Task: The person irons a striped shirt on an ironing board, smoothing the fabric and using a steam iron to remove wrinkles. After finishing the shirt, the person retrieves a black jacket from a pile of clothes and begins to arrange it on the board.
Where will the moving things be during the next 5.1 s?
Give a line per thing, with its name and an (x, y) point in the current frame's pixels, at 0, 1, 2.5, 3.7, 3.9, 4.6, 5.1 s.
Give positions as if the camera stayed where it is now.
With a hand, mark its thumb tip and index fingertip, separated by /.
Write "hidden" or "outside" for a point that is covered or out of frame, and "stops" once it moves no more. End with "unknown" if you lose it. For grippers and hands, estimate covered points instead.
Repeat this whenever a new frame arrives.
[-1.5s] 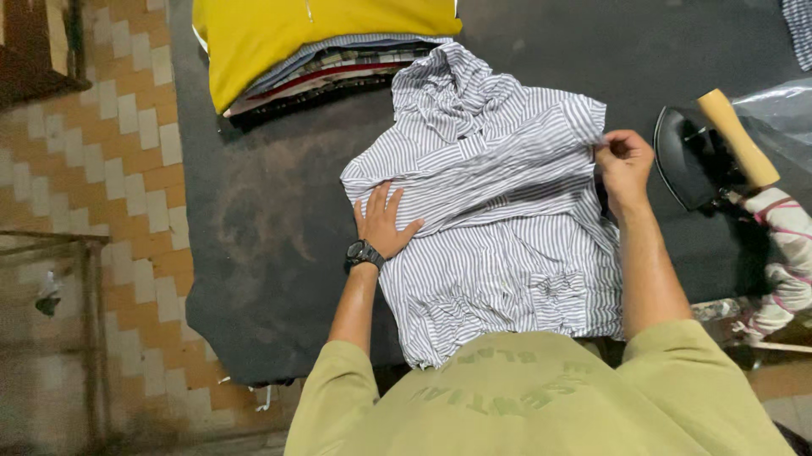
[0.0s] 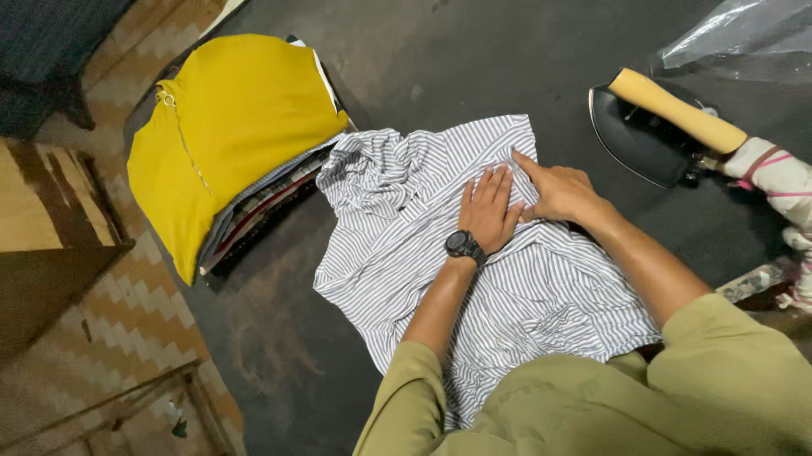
striped hooded shirt: (469, 253) (471, 257) (465, 254) (459, 287) (468, 275) (467, 283) (463, 307)
black steam iron with wooden handle: (653, 129) (653, 129) (653, 129) (477, 218) (465, 229) (310, 300) (384, 334)
left hand: (519, 204)/(505, 172) (529, 211)/(508, 173) (536, 213)/(514, 151) (311, 292)/(305, 290) (310, 285)/(304, 280) (382, 355)/(340, 350) (381, 388)/(373, 391)
right hand: (525, 222)/(522, 156) (534, 201)/(515, 162) (542, 210)/(549, 168) (484, 204)/(495, 185) (482, 219)/(485, 200) (320, 283)/(310, 274) (393, 311)/(378, 307)

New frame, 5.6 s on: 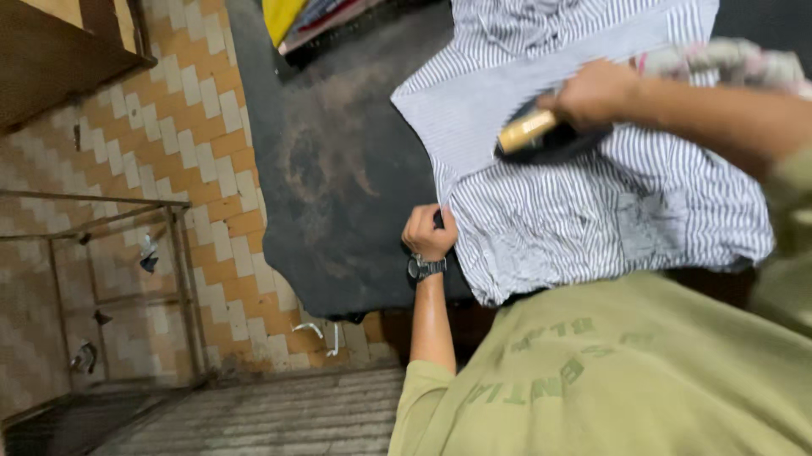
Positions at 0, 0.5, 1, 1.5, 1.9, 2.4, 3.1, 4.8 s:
striped hooded shirt: (571, 158) (571, 148) (578, 141) (578, 141) (578, 141) (580, 126) (576, 133) (582, 134)
black steam iron with wooden handle: (552, 129) (589, 101) (655, 27) outside outside outside outside hidden
left hand: (443, 206)/(438, 206) (447, 205)/(440, 206) (447, 202)/(441, 204) (441, 206)/(439, 203) (481, 155)/(468, 143) (501, 105)/(474, 87) (506, 135)/(499, 119) (521, 79)/(502, 83)
right hand: (565, 112)/(547, 105) (607, 90)/(598, 83) (668, 28)/(659, 8) (744, 11)/outside outside (686, 46)/(709, 48) (554, 128)/(559, 75) unknown

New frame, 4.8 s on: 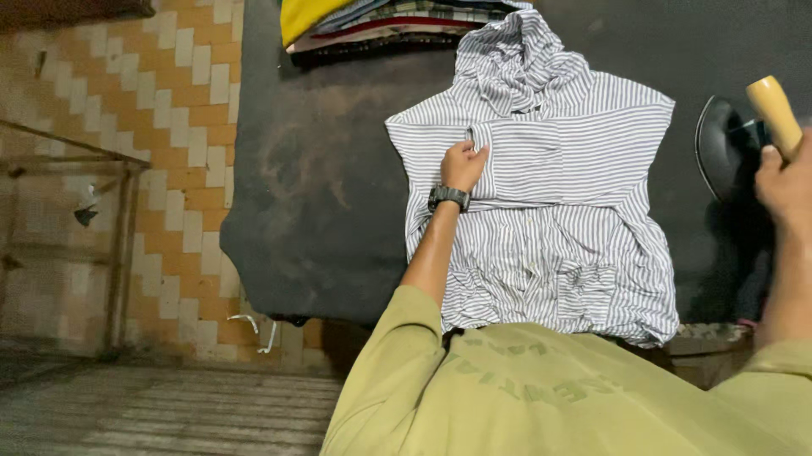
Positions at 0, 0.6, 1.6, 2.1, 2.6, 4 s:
black steam iron with wooden handle: hidden (543, 154) (498, 143) (484, 171) (609, 133) (722, 91)
left hand: (492, 142)/(476, 140) (484, 124)/(479, 136) (469, 164)/(462, 169) (449, 191)/(446, 195) (414, 171)/(404, 166) (489, 193)/(473, 202)

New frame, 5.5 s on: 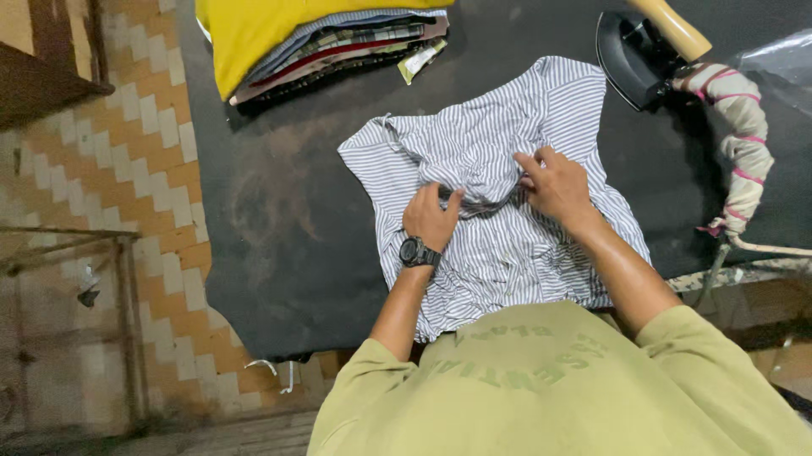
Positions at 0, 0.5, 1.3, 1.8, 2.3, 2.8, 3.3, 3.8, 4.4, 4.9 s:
striped hooded shirt: (492, 205) (497, 206) (498, 206) (495, 200) (491, 184) (490, 177) (495, 195) (491, 211) (495, 224) (495, 224)
black steam iron with wooden handle: (647, 51) (647, 51) (647, 51) (647, 51) (647, 51) (646, 41) (481, 117) (453, 158) (549, 119) (493, 197)
left hand: (463, 197)/(439, 193) (421, 202)/(424, 194) (402, 161)/(391, 164) (422, 185)/(381, 165) (397, 117)/(387, 114) (466, 176)/(457, 164) (501, 209)/(500, 208) (508, 234)/(508, 226) (394, 189)/(376, 181) (342, 250)/(329, 248)
right hand: (524, 183)/(525, 167) (568, 132)/(567, 121) (569, 99)/(576, 111) (556, 135)/(571, 118) (539, 68)/(543, 66) (668, 39)/(688, 28) (495, 108)/(496, 90) (469, 146)/(458, 137) (553, 119)/(562, 104) (510, 188)/(497, 176)

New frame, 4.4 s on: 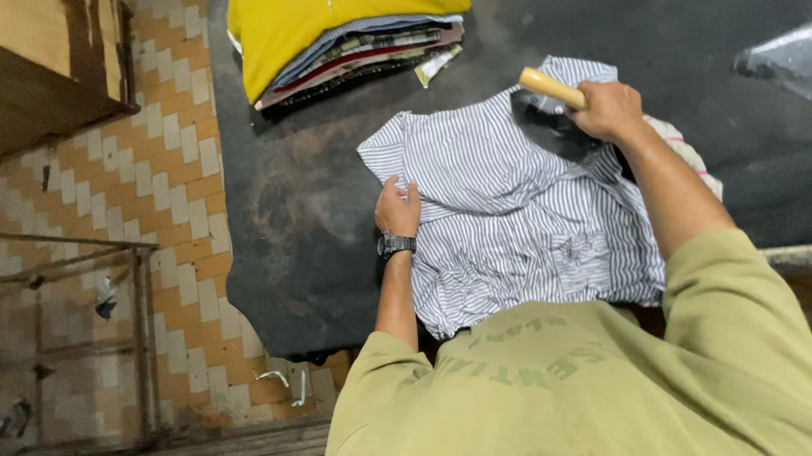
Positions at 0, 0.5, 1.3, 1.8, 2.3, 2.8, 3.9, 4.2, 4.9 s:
striped hooded shirt: (514, 203) (514, 203) (514, 203) (514, 203) (514, 203) (514, 203) (561, 260) (563, 260) (556, 263)
black steam iron with wooden handle: (561, 114) (507, 189) (430, 143) (554, 176) hidden hidden (707, 73) stops
left hand: (412, 184)/(394, 177) (361, 243)/(349, 241) (364, 243)/(358, 241) (362, 249)/(357, 247) (365, 238)/(360, 235) (361, 239)/(356, 238) (436, 332)/(418, 330) (433, 349)/(406, 331) (414, 358)/(403, 344)
right hand: (566, 113)/(573, 98) (526, 179)/(512, 168) (441, 139)/(432, 130) (581, 173)/(563, 151) (613, 104)/(627, 53) unknown

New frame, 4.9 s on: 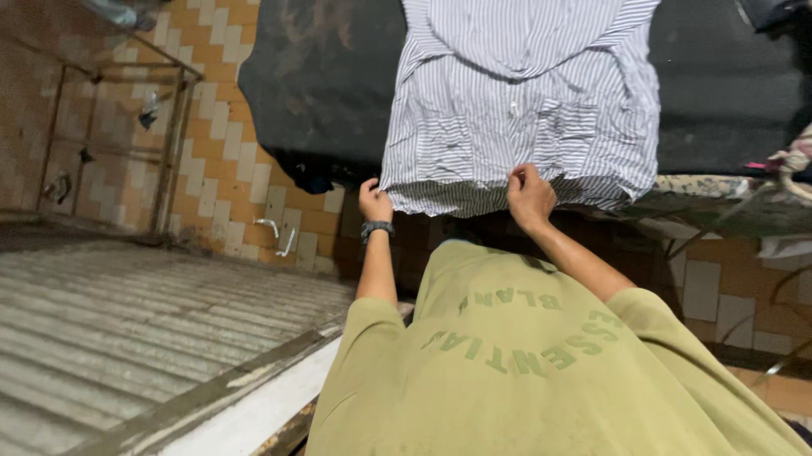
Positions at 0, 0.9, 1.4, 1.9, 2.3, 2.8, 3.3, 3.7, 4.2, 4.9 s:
striped hooded shirt: (523, 86) (522, 82) outside outside (521, 1) outside (518, 3) (517, 9) stops
black steam iron with wooden handle: (774, 10) (774, 10) (774, 10) (774, 10) (774, 10) (774, 10) (774, 10) outside (620, 20) (628, 140)
left hand: (381, 180)/(376, 165) (363, 167)/(364, 156) outside (393, 56)/(390, 76) (382, 54)/(386, 66) (384, 52)/(384, 59) (384, 70)/(377, 75) (380, 72)/(371, 76) stops
right hand: (511, 168)/(516, 166) (675, 184)/(681, 176) outside (659, 57)/(659, 70) (671, 49)/(680, 51) (655, 44)/(670, 45) (713, 24)/(734, 27) outside outside (661, 91)/(653, 76)

